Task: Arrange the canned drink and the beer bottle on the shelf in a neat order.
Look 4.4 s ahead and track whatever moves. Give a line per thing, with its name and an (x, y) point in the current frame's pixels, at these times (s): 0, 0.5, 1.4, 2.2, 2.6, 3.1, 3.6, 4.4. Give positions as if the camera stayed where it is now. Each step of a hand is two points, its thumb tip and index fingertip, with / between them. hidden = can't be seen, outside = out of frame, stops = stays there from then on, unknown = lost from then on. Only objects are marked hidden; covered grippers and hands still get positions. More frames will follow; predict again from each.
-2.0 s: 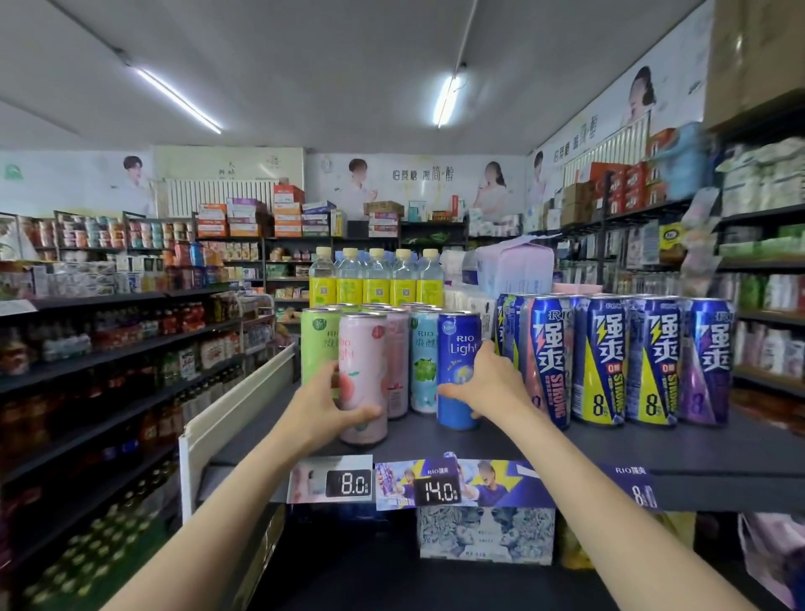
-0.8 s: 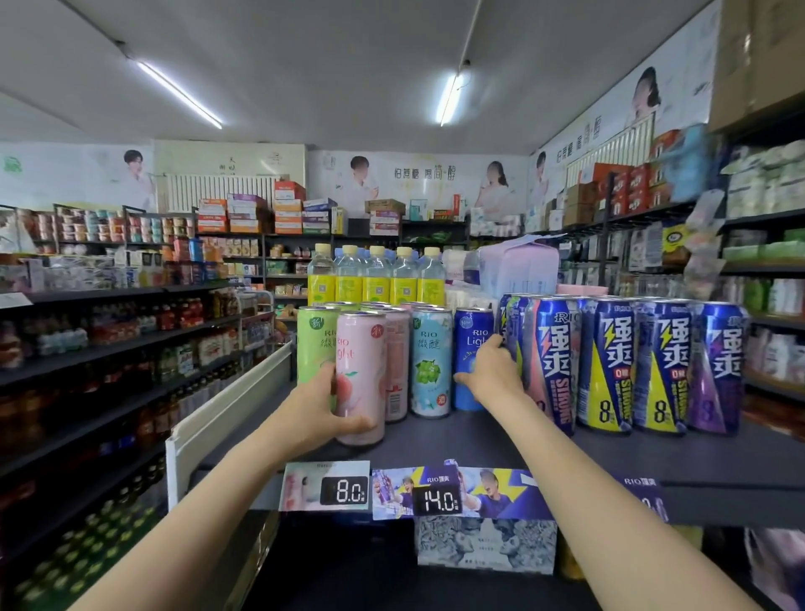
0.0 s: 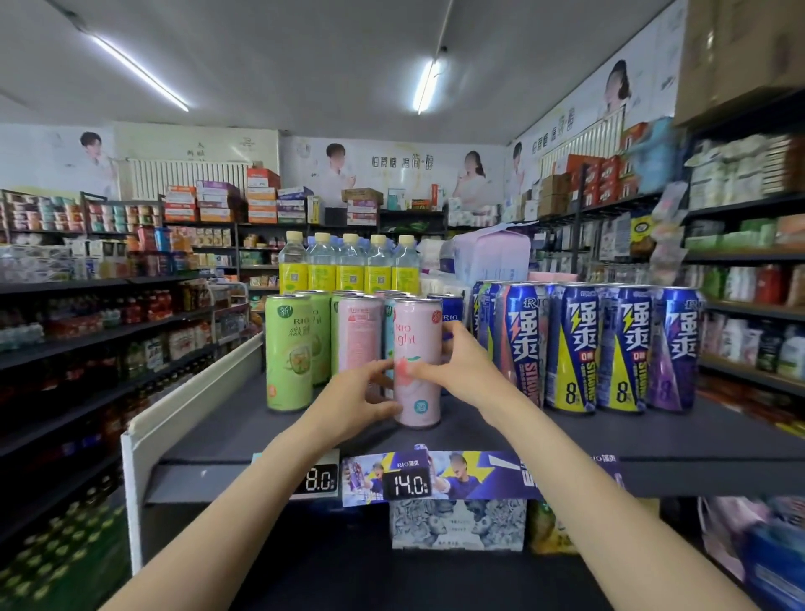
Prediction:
pale pink peach RIO Light can: (418, 362) (430, 356) (409, 341) stops
green RIO can: (289, 353) (287, 351) (304, 338) (305, 335) (297, 327) (303, 320) (303, 320) hidden
green RIO can: (320, 338) (320, 338) (320, 338) (320, 338) (320, 338) (336, 338) (286, 344) (290, 343)
pale pink peach RIO can: (360, 334) (360, 334) (346, 344) (350, 345) (354, 347) (380, 354) (347, 350) (338, 343)
left hand: (401, 404)/(404, 360) (305, 369)/(257, 322) (312, 369)/(291, 324) (313, 366)/(285, 328) (339, 311)/(320, 296) (360, 354)/(329, 340) (315, 386)/(290, 331) (318, 383)/(275, 317)
right hand: (398, 367)/(428, 330) (410, 318)/(435, 265) (340, 334)/(349, 291) (351, 328)/(363, 284) (343, 310)/(360, 289) (358, 315)/(373, 296) (334, 335)/(350, 297) (336, 343)/(340, 292)

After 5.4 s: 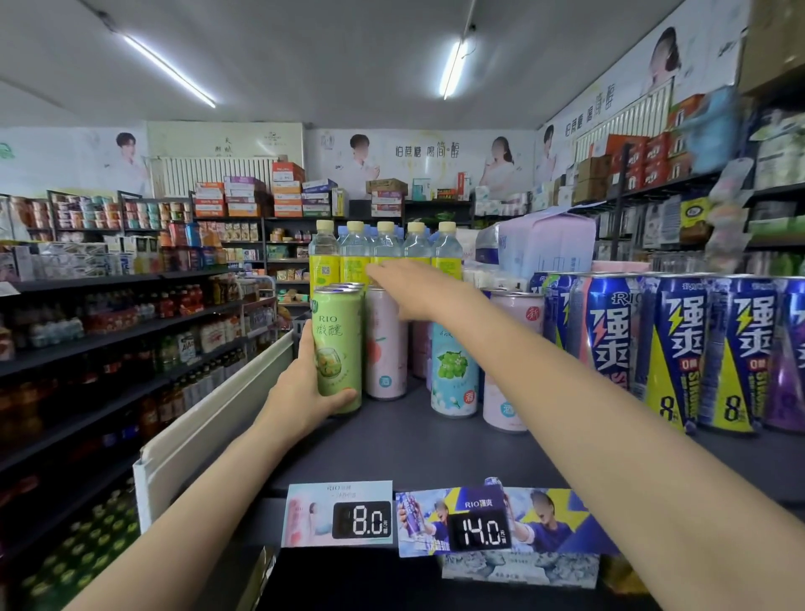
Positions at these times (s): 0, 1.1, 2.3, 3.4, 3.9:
pink lychee RIO Light can: (419, 350) (419, 338) (420, 333) (391, 353) (402, 356)
right hand: (403, 304)/(380, 285) (414, 320)/(416, 284) (409, 307)/(413, 289) (368, 311)/(381, 295) (389, 322)/(409, 296)

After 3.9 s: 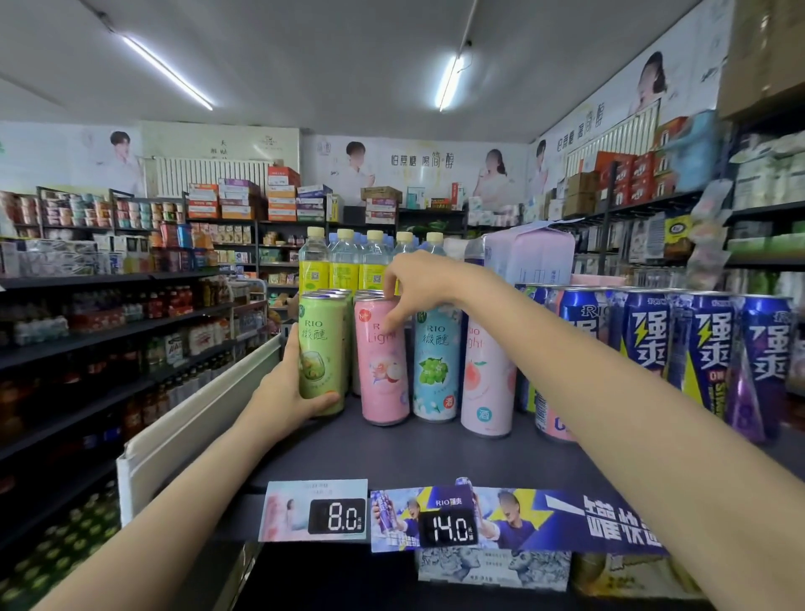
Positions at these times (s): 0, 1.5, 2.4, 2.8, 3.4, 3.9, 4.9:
light blue grape RIO can: (435, 363) (431, 360) (416, 355) (417, 358) (415, 355) (417, 354) (420, 349)
purple drink can: hidden hidden (445, 367) (446, 353) (410, 296) hidden hidden
left hand: (337, 396)/(298, 317) (354, 379)/(299, 294) (345, 336)/(318, 281) (424, 306)/(423, 288) (418, 307)/(419, 282) (431, 335)/(411, 295) (420, 311)/(416, 277)
right hand: (372, 328)/(393, 303) (435, 355)/(414, 301) (429, 336)/(412, 291) (443, 310)/(412, 289) (423, 297)/(395, 292) (444, 288)/(431, 275) (482, 351)/(454, 305)

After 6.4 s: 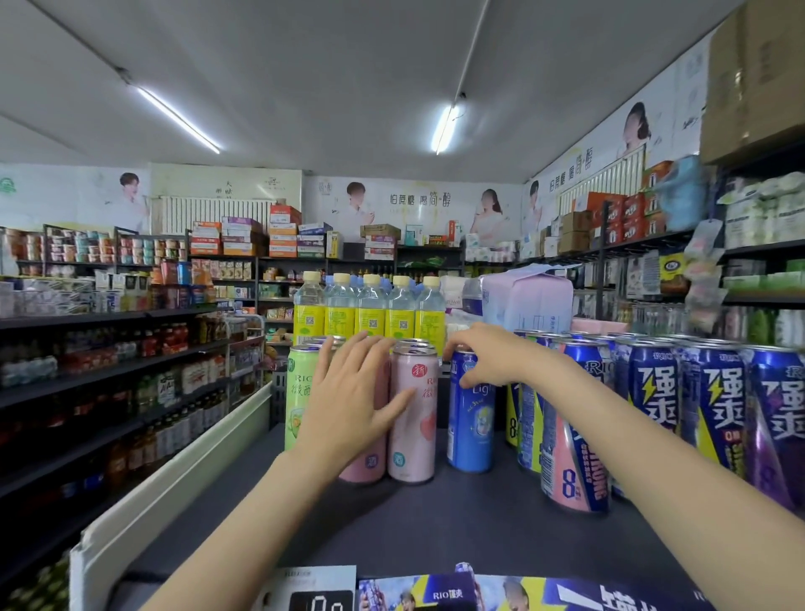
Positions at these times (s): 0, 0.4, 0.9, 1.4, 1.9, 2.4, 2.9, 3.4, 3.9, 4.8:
dark blue RIO Light can: (472, 411) (472, 411) (472, 411) (472, 410) (470, 418) (463, 416) (464, 410) (462, 410) (459, 412) (436, 404)
green RIO can: (301, 397) (301, 397) (301, 397) (301, 397) (301, 397) (312, 415) (311, 412) (313, 408) (315, 405) (292, 410)
left hand: (412, 387)/(392, 349) (346, 364)/(347, 349) (339, 366)/(343, 347) (332, 410)/(301, 331) (331, 430)/(296, 341) (321, 448)/(283, 358) (329, 465)/(287, 388) (329, 461)/(284, 385) (344, 462)/(283, 389) (526, 469)/(470, 398)
right hand: (456, 380)/(440, 354) (437, 359)/(395, 336) (429, 363)/(391, 345) (454, 376)/(440, 350) (452, 381)/(445, 352) (446, 421)/(471, 358) (445, 472)/(467, 425) (436, 467)/(467, 422) (447, 471)/(467, 423) (681, 464)/(709, 449)

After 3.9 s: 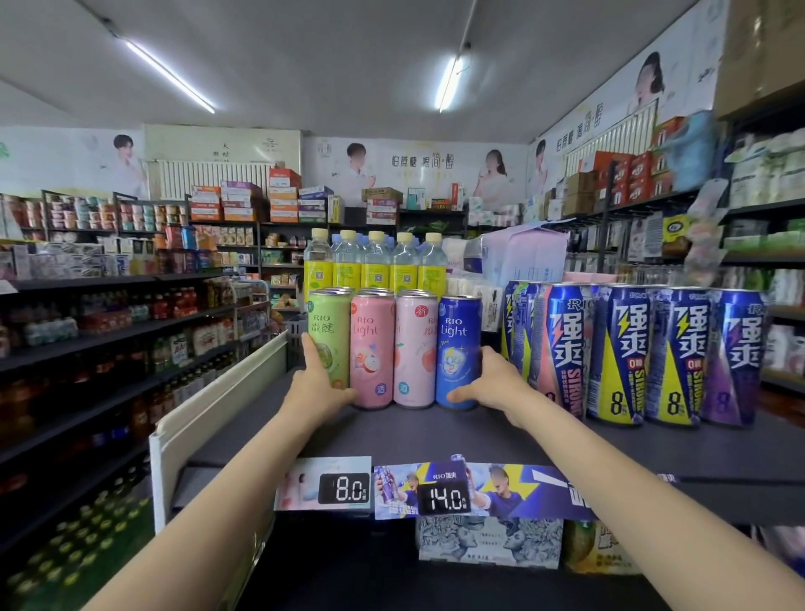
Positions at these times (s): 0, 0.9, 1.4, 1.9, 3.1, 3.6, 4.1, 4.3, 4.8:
dark blue RIO Light can: (458, 353) (437, 347) (437, 347) (437, 347) (437, 347) (437, 347) hidden hidden hidden
green RIO can: (330, 345) (308, 352) (308, 352) (308, 352) (308, 352) (308, 352) hidden hidden hidden
left hand: (357, 391)/(301, 330) (513, 389)/(467, 333) (574, 412)/(515, 339) (562, 541)/(579, 522) (513, 595)/(488, 530) (559, 590)/(525, 524) outside outside outside
right hand: (446, 397)/(465, 360) (643, 382)/(669, 371) (621, 387)/(675, 390) (723, 489)/(730, 480) (631, 562)/(651, 555) (603, 535)/(692, 510) outside outside outside

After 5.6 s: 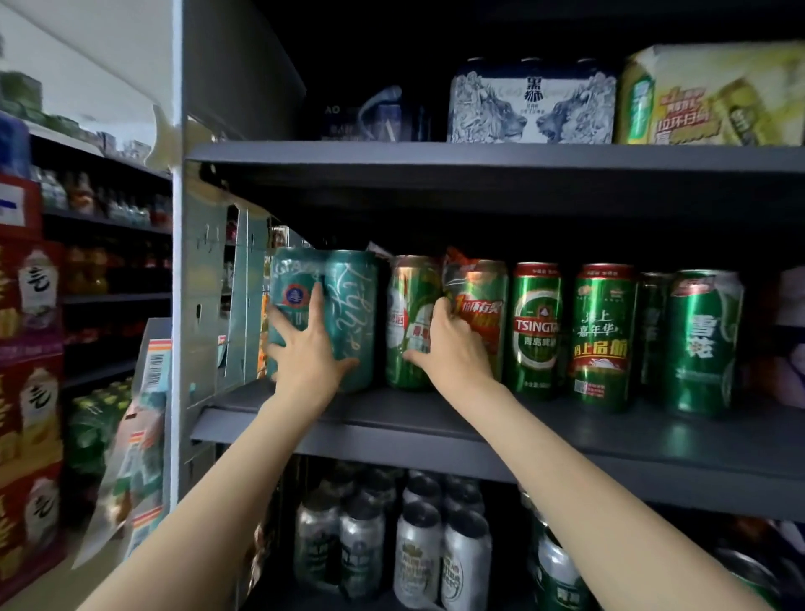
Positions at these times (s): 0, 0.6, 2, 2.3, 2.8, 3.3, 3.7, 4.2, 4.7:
left hand: (351, 355)/(315, 280) (350, 357)/(325, 290) (526, 372)/(520, 304) (530, 383)/(518, 307) (524, 383)/(521, 306) (528, 387)/(522, 310) (528, 389)/(507, 329) (522, 386)/(506, 331) (522, 386)/(508, 331)
right hand: (405, 347)/(437, 299) (392, 341)/(425, 293) (583, 384)/(620, 349) (592, 382)/(625, 352) (585, 380)/(607, 347) (576, 384)/(604, 344) (583, 389)/(599, 348) (574, 362)/(603, 333) (562, 371)/(613, 332)

